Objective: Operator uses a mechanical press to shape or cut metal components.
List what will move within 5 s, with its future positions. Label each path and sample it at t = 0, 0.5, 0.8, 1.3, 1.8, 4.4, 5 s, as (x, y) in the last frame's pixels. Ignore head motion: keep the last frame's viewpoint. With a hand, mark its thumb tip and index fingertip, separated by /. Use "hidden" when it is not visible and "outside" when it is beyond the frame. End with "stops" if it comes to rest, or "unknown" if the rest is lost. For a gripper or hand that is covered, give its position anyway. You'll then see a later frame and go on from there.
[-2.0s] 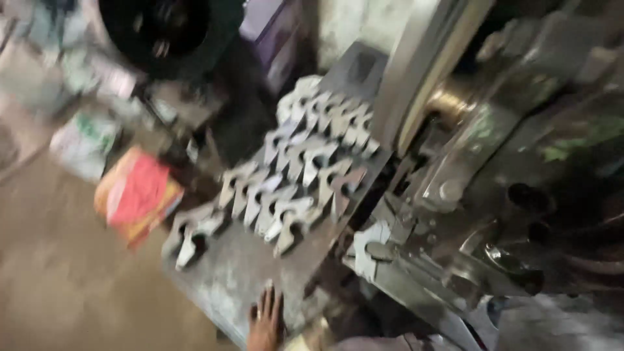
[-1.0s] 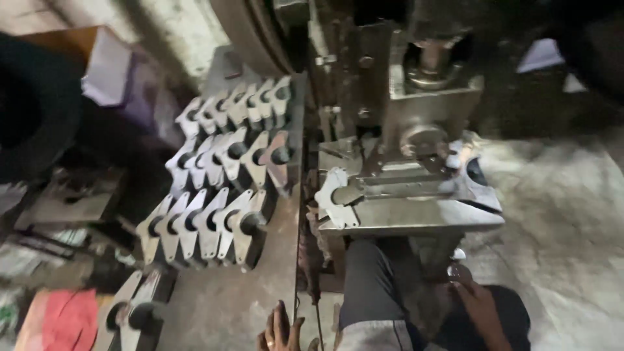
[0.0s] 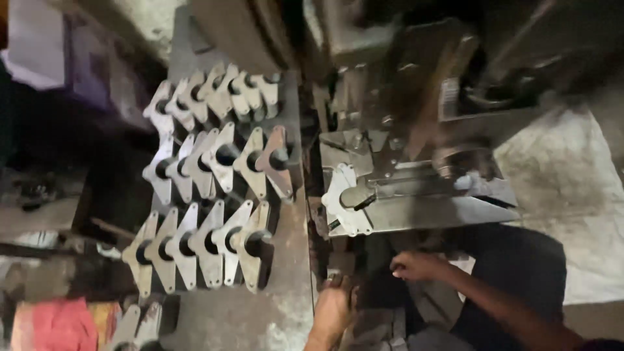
flat forked metal plate: (337, 200) (337, 200) (337, 200) (337, 200) (355, 187) (392, 212) (392, 212)
left hand: (356, 302)/(355, 294) (377, 296)/(368, 285) (386, 294)/(374, 282) (393, 267)/(372, 254) (354, 195)/(350, 195) unknown
right hand: (396, 281)/(393, 275) (414, 298)/(409, 288) (452, 298)/(448, 285) (455, 299)/(448, 285) (446, 267)/(440, 256) unknown

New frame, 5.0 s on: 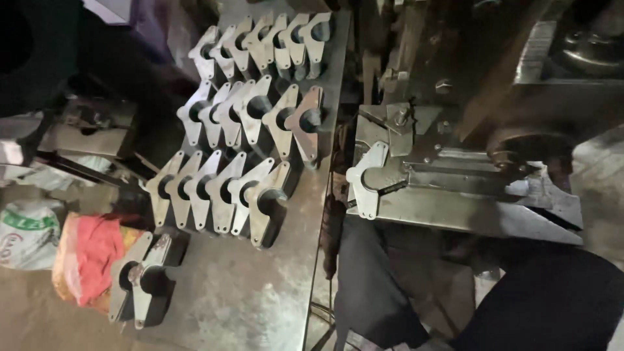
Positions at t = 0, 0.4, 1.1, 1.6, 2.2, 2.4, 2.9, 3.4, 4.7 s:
flat forked metal plate: (361, 179) (361, 179) (365, 173) (362, 172) (430, 198) (448, 186) (443, 174) (440, 173) (468, 177)

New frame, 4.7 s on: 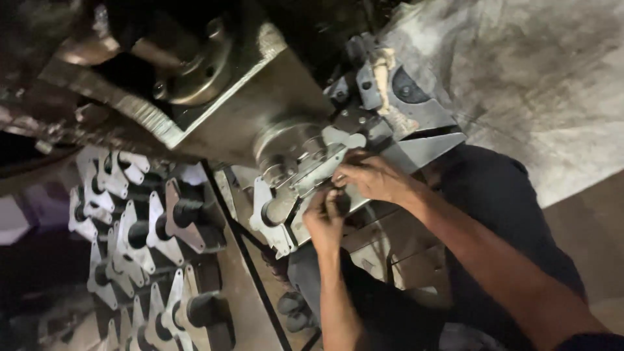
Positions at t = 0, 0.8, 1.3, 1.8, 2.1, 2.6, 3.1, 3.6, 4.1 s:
flat forked metal plate: (325, 168) (326, 167) (388, 137) (487, 77) hidden hidden hidden hidden hidden
flat forked metal plate: (265, 218) (256, 197) (261, 206) (260, 203) (270, 205) (301, 176) (303, 171) (297, 179) (307, 176)
left hand: (333, 193)/(336, 190) (254, 207)/(243, 226) (254, 209)/(247, 221) (250, 209)/(240, 218) (263, 208)/(259, 209) (299, 191)/(301, 191) (292, 198)/(291, 198) (297, 205)/(291, 203) (293, 185)/(286, 175)
right hand: (347, 179)/(337, 176) (337, 172)/(334, 142) (414, 129)/(410, 121) (505, 65)/(515, 57) (401, 149)/(399, 148) (315, 185)/(324, 198) (316, 179)/(319, 191) (309, 172)/(310, 187) (340, 157)/(321, 155)

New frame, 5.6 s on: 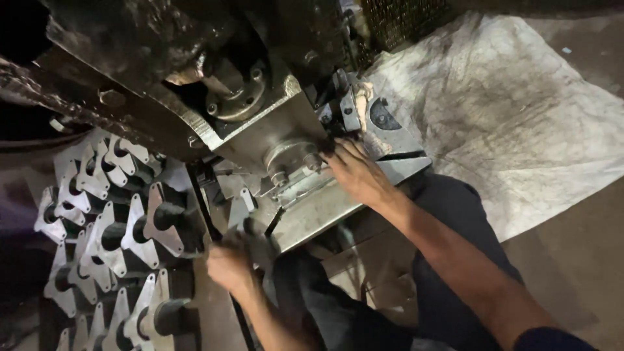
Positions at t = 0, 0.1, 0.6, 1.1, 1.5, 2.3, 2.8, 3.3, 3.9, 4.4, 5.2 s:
flat forked metal plate: (310, 181) (318, 179) (440, 91) hidden hidden hidden hidden hidden hidden hidden hidden
flat forked metal plate: (245, 228) (247, 234) (273, 234) (303, 197) (301, 186) (293, 192) (303, 191) (307, 184) (303, 179) (300, 186) hidden
flat forked metal plate: hidden hidden (243, 226) (243, 226) (243, 226) (243, 226) (243, 226) (243, 226) (245, 220) (258, 236) (300, 196)
left hand: (236, 231)/(229, 250) (234, 234)/(229, 246) (266, 232)/(264, 238) (295, 193)/(299, 201) (287, 204)/(294, 213) (297, 216)/(286, 209) (285, 201)/(283, 194) (299, 209)/(302, 204) (242, 227)/(235, 242) (243, 234)/(238, 246) (287, 192)/(291, 201)
right hand: (336, 172)/(326, 151) (345, 164)/(330, 151) (439, 95)/(443, 96) (332, 189)/(330, 204) (316, 195)/(315, 202) (309, 190)/(308, 201) (333, 176)/(321, 173) (330, 191)/(318, 191) (325, 190)/(315, 190) (331, 169)/(325, 157) (322, 191)/(318, 202)

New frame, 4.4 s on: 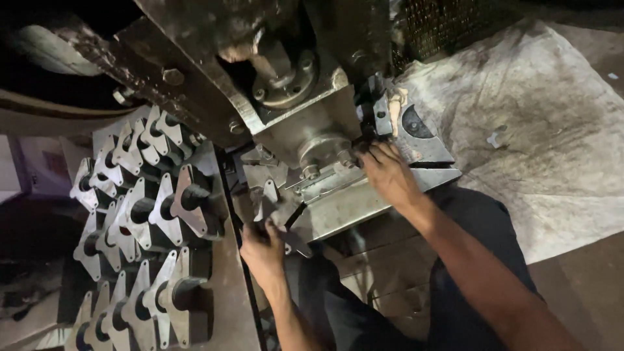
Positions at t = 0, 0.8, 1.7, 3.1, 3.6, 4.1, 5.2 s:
flat forked metal plate: (282, 222) (329, 188) (323, 180) (333, 178) (332, 171) (332, 175) hidden
flat forked metal plate: hidden (266, 211) (266, 211) (266, 211) (266, 211) (265, 210) (321, 180)
left hand: (269, 218)/(263, 230) (317, 181)/(319, 191) (312, 198)/(316, 203) (339, 200)/(343, 190) (268, 214)/(254, 211) (262, 212)/(254, 229) (315, 176)/(317, 186)
right hand: (365, 163)/(361, 151) (352, 185)/(346, 195) (339, 182)/(338, 196) (353, 193)/(345, 189) (355, 187)/(345, 185) (348, 182)/(352, 160) (338, 191)/(336, 201)

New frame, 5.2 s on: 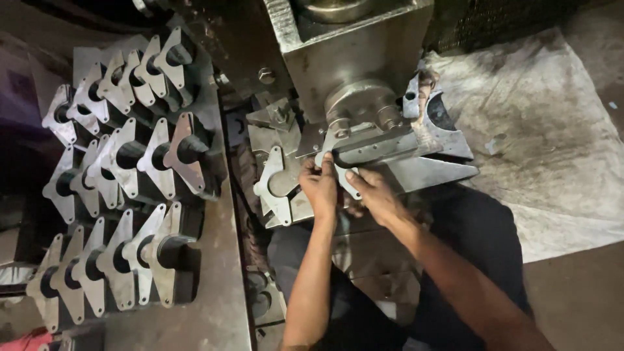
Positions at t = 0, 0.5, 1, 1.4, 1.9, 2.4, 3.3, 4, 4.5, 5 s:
flat forked metal plate: (333, 161) (330, 164) (341, 166) (340, 164) (353, 158) (345, 161) hidden hidden hidden hidden
flat forked metal plate: (268, 187) (268, 187) (268, 187) (268, 187) (268, 187) (268, 185) (327, 179) (323, 169) (319, 171) (330, 163)
left hand: (327, 155)/(328, 166) (328, 186)/(323, 193) (339, 182)/(336, 160) (340, 178)/(342, 171) (299, 185)/(297, 183) (265, 189)/(253, 205) (317, 168)/(316, 182) (316, 191)/(315, 199) (322, 198)/(318, 201) (321, 183)/(318, 164)
right hand: (350, 174)/(345, 184) (346, 169)/(343, 179) (372, 159)/(361, 159) (366, 187)/(358, 186) (374, 175)/(365, 170) (368, 170)/(366, 152) (415, 142)/(403, 150) (339, 183)/(336, 188) (336, 180)/(332, 186) (368, 166)/(357, 167)

